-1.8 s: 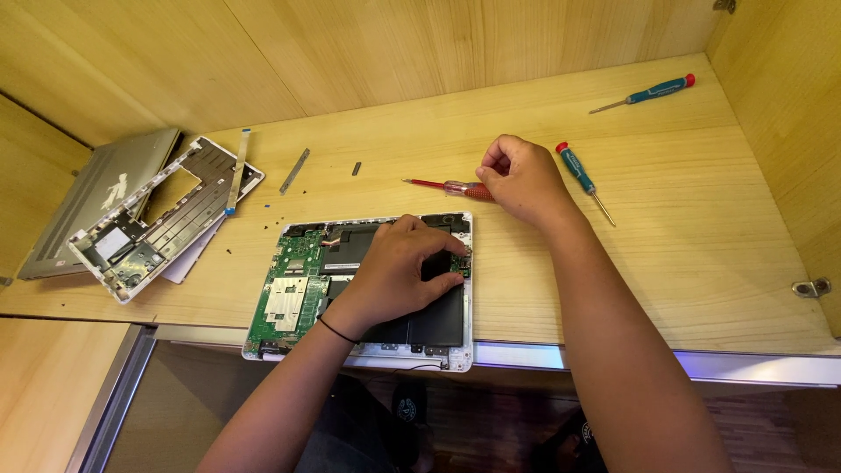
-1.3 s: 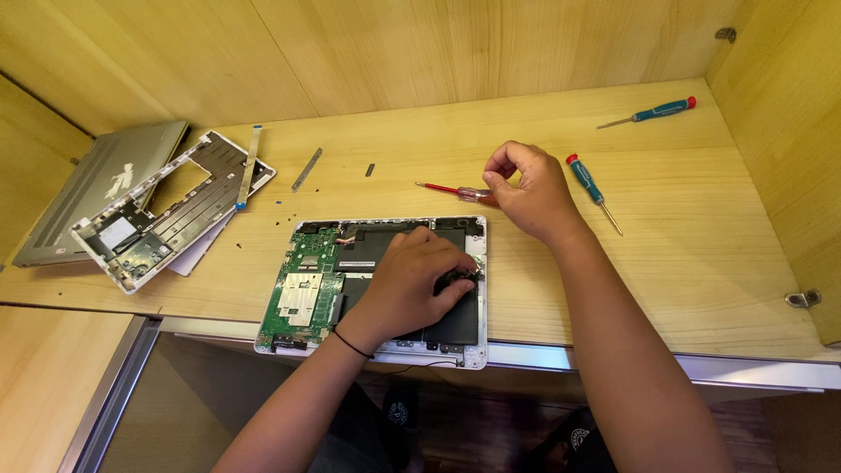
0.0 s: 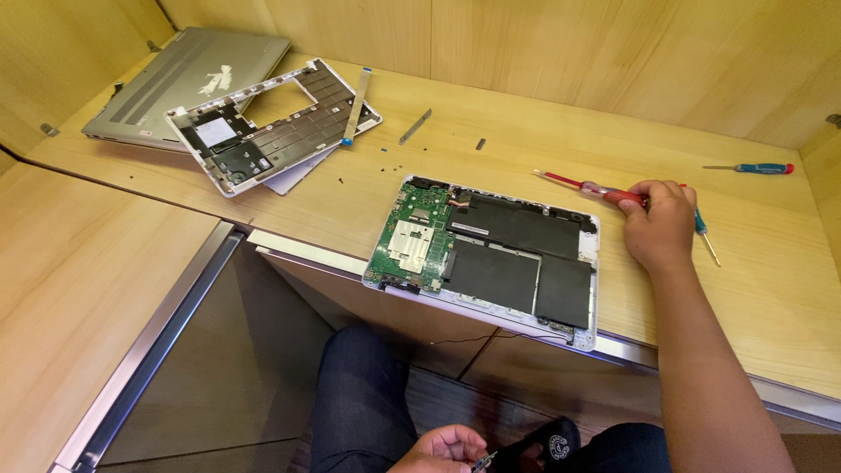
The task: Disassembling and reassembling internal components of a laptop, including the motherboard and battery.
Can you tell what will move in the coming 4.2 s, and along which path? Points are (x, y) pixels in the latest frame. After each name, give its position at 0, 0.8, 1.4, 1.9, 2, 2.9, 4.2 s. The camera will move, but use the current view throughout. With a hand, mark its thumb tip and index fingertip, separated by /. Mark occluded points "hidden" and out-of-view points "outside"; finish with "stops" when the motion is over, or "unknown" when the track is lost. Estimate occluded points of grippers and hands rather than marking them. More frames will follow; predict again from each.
small green circuit board: (482, 462) (449, 404) (462, 431) (508, 339) (495, 317) (499, 433) (559, 437)
red-handled screwdriver: (595, 191) (621, 203) stops
left hand: (470, 469)/(482, 443) (443, 412)/(440, 385) (450, 433)/(458, 414) (481, 341)/(492, 348) (476, 322)/(486, 326) (487, 441)/(482, 441) (460, 419)/(472, 407)
right hand: (627, 201)/(631, 193) (662, 222)/(673, 210) (653, 301)/(668, 279) (540, 429)/(540, 406) (531, 430)/(529, 409) (519, 444)/(515, 419) (560, 449)/(562, 426)

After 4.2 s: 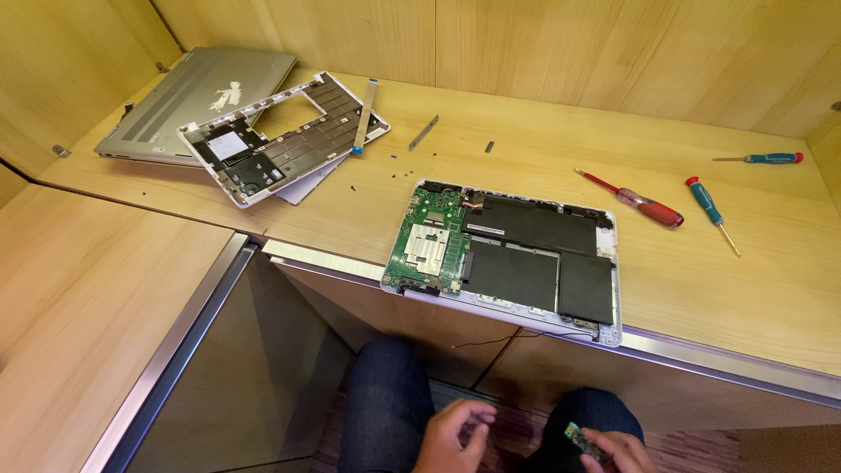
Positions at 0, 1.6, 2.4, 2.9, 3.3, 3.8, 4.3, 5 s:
small green circuit board: (583, 441) outside (601, 238) (601, 234) (601, 236) (605, 239) (607, 245) (628, 238)
left hand: (483, 426)/(494, 413) (456, 384)/(471, 379) (469, 410)/(477, 404) (473, 406)/(483, 399) stops
right hand: (585, 454)/(586, 430) outside/(637, 465) (596, 254)/(604, 233) (609, 246)/(596, 229) (622, 249)/(595, 235) (616, 255)/(603, 246) (611, 257)/(611, 247) (643, 232)/(637, 215)

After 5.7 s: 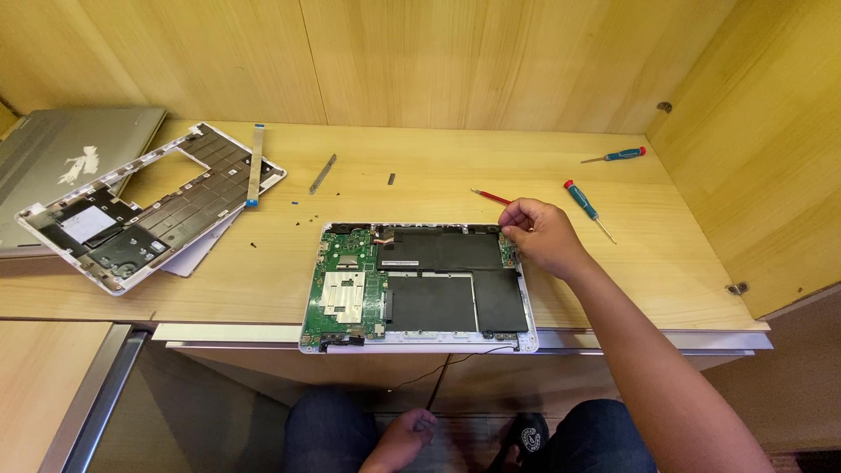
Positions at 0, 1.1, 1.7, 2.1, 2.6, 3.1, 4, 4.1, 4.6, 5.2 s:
right hand: (508, 230)/(502, 226) (503, 261)/(497, 246) (519, 259)/(512, 238) (518, 263)/(509, 250) (522, 263)/(508, 250) (515, 259)/(508, 245) (516, 259)/(515, 245) (516, 257)/(516, 244) (511, 261)/(522, 251) (517, 249)/(516, 256)

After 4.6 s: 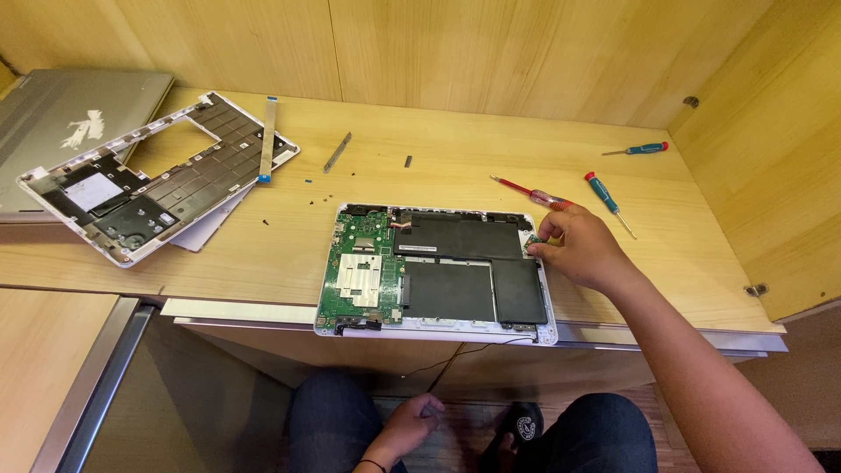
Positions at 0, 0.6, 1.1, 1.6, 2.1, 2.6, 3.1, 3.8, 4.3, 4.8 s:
small green circuit board: (536, 243) (536, 246) (534, 244) (532, 244) (532, 247) (531, 248) (564, 233) (586, 261) (592, 345) (620, 351)
left hand: (434, 422)/(444, 413) (434, 422)/(444, 411) (437, 418)/(444, 411) (438, 417)/(445, 412) (434, 420)/(445, 411) (432, 423)/(443, 413) (429, 422)/(440, 412) (432, 429)/(439, 420) (431, 454)/(438, 443) (463, 431)/(457, 424)
right hand: (530, 251)/(542, 242) (537, 240)/(536, 247) (536, 236)/(537, 241) (533, 234)/(541, 237) (547, 246)/(540, 241) (542, 252)/(541, 241) (571, 242)/(567, 221) (584, 263)/(593, 256) (590, 358)/(604, 341) (620, 358)/(629, 347)

